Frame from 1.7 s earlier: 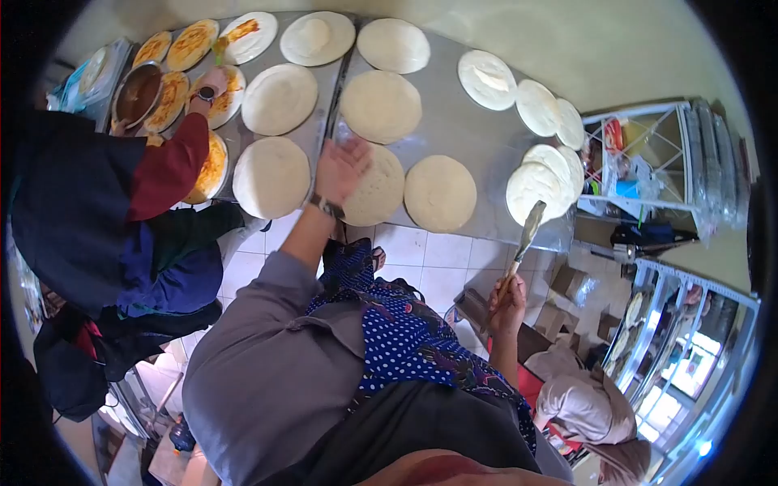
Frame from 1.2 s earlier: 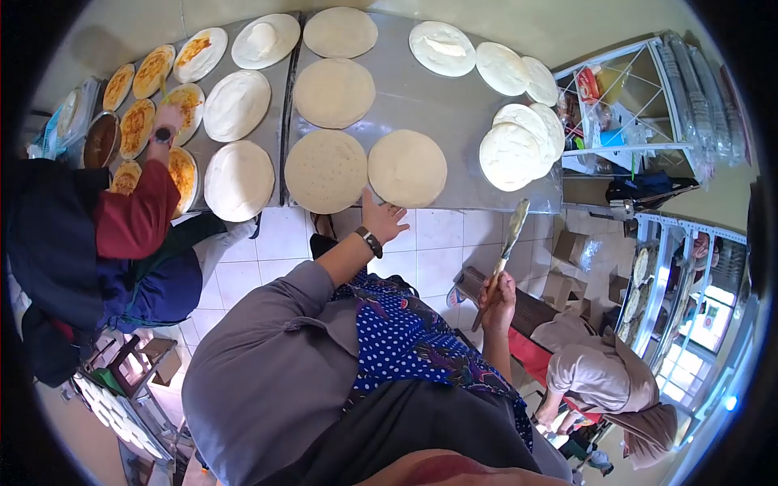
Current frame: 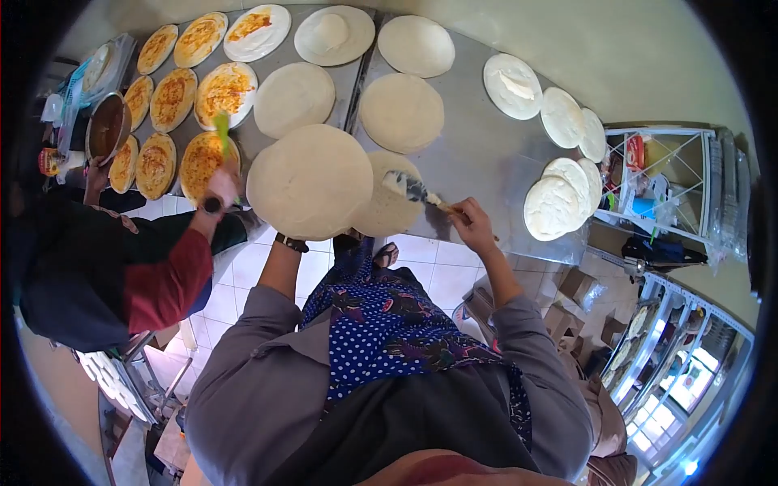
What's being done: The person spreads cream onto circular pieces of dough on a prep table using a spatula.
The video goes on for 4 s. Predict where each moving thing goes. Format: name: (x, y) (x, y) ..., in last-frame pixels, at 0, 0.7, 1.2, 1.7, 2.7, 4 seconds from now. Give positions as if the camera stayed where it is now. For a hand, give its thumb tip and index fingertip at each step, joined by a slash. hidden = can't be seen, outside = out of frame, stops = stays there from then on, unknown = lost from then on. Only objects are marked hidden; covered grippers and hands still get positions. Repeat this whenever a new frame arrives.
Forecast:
wooden-handled spatula: (428, 198) (395, 178) (395, 178) (395, 178) (425, 194) (521, 201)
round dough base with cream dollop: (334, 35) (334, 35) (331, 21) (488, 120) (501, 134) (507, 161)
right hand: (452, 218)/(455, 210) (360, 41)/(362, 48) (346, 9)/(350, 13) (522, 137)/(516, 129) (447, 220)/(451, 209) (525, 224)/(521, 217)

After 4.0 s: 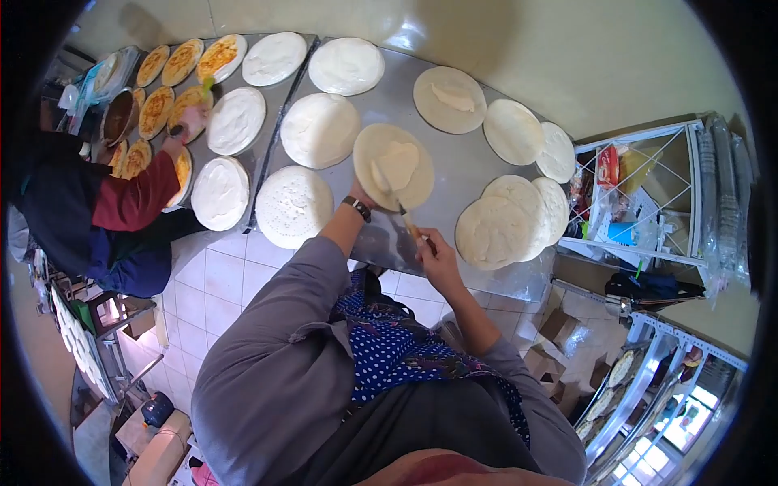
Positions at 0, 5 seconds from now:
wooden-handled spatula: (400, 209) (274, 363)
right hand: (423, 240)/(421, 233) (312, 369)/(310, 357)

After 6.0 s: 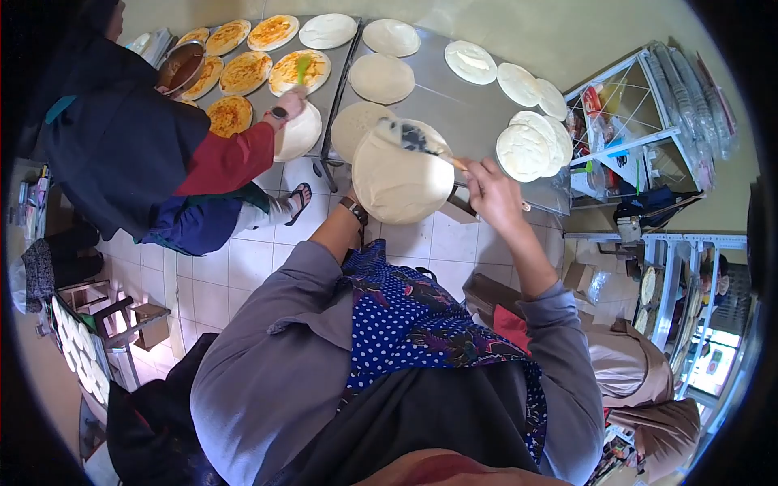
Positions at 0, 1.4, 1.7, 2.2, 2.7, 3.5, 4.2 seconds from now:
wooden-handled spatula: (435, 149) (465, 139) (438, 204) (451, 134) (524, 151) (532, 147) (467, 92)
round dough base with cream dollop: hidden (400, 156) (407, 137) (440, 133) (447, 135) (451, 140) (451, 140)
round dough base with long cream dollop: (470, 62) (470, 62) (470, 62) (470, 62) (470, 62) (475, 55) (391, 79)
right hand: (473, 178)/(467, 165) (486, 167)/(484, 156) (465, 231)/(462, 226) (470, 164)/(469, 159) (537, 178)/(538, 173) (542, 172)/(541, 168) (474, 111)/(477, 118)

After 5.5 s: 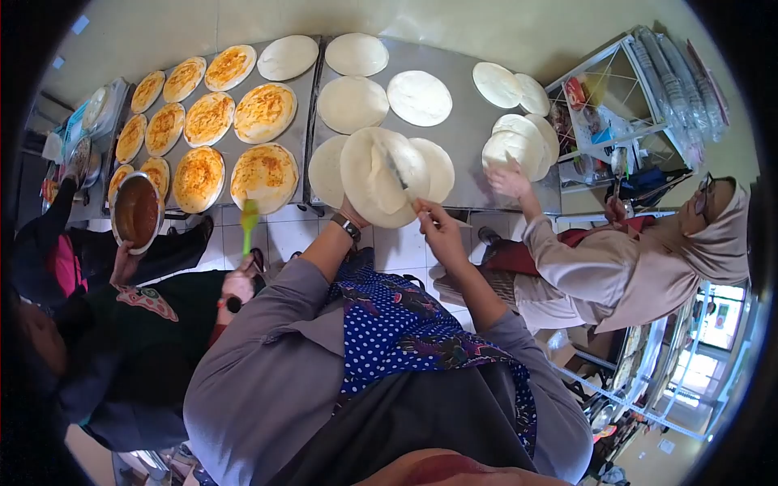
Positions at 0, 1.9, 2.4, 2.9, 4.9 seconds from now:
wooden-handled spatula: (402, 183) (485, 248) (476, 234) (458, 263) (483, 152)
round dough base with long cream dollop: (384, 177) (384, 212) hidden hidden hidden
left hand: (356, 167)/(381, 160) (358, 204)/(387, 193) unknown
right hand: (419, 215)/(418, 204) (508, 282)/(503, 268) (502, 264)/(501, 252) (483, 291)/(479, 278) (514, 168)/(508, 160)

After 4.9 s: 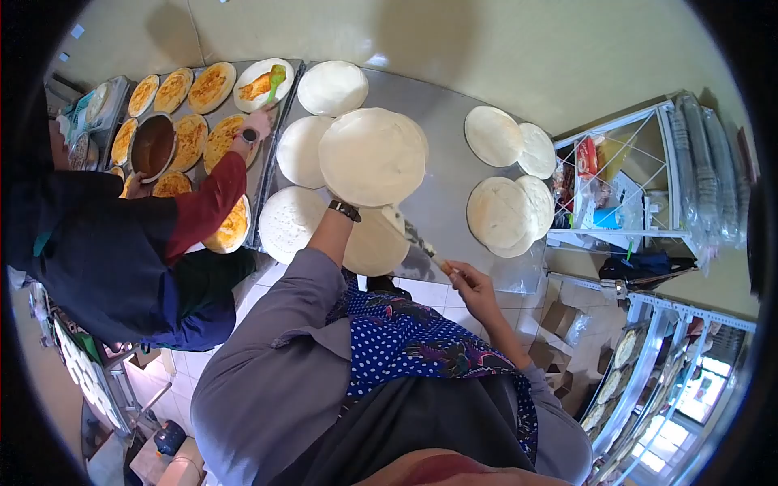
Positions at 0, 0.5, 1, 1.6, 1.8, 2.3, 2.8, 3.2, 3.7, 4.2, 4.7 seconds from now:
wooden-handled spatula: (423, 245) (502, 206) (506, 216) (508, 207) (467, 217) (261, 356) (189, 419) (140, 407) (119, 398) (86, 373) (84, 365)
round dough base with long cream dollop: hidden hidden (445, 246) (446, 248) (431, 252) (431, 252) hidden hidden hidden hidden hidden
right hand: (455, 272)/(452, 259) (509, 240)/(506, 231) (502, 237)/(501, 241) (503, 228)/(504, 233) (468, 247)/(475, 253) (284, 361)/(283, 354) (193, 412)/(197, 412) (144, 403)/(146, 401) (120, 393)/(121, 390) (85, 366)/(84, 366) (81, 356)/(82, 357)

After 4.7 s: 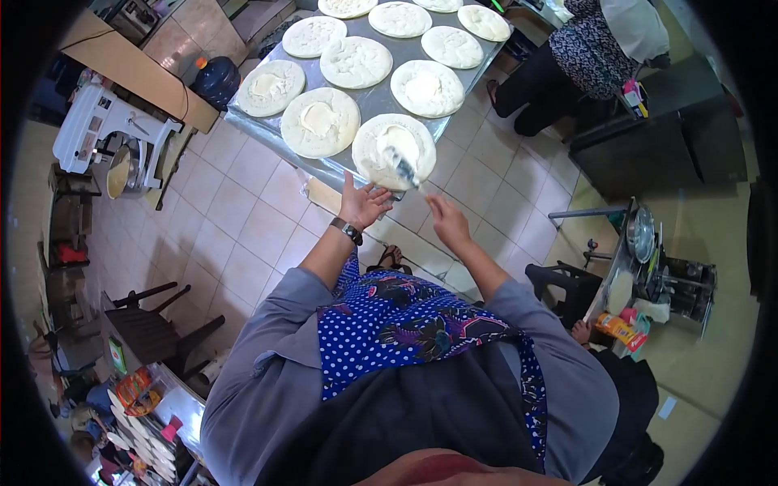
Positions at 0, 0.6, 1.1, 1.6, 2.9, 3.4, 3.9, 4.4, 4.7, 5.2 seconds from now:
wooden-handled spatula: (411, 177) (423, 182) (426, 156) (435, 286) (594, 243) (640, 257) (646, 282) (624, 285) (566, 285) (414, 275)
steel mixing bowl with cream residue: (642, 232) (642, 232) (642, 232) (642, 232) (642, 232) (642, 232) (640, 237) (608, 245) (548, 268) (450, 325)
left hand: (345, 170)/(376, 184) (335, 176)/(373, 184) (337, 171)/(369, 178) (344, 172)/(364, 184) (552, 177)/(554, 185) (623, 204)/(617, 207) (633, 225)/(623, 227) (615, 214)/(606, 219) (570, 244)/(556, 246) (484, 311)/(473, 310)
right hand: (434, 203)/(432, 194) (456, 199)/(448, 188) (440, 187)/(434, 170) (440, 300)/(435, 292) (585, 259)/(577, 257) (634, 266)/(628, 264) (636, 285)/(632, 282) (620, 260)/(617, 258) (571, 249)/(569, 251) (444, 245)/(441, 248)

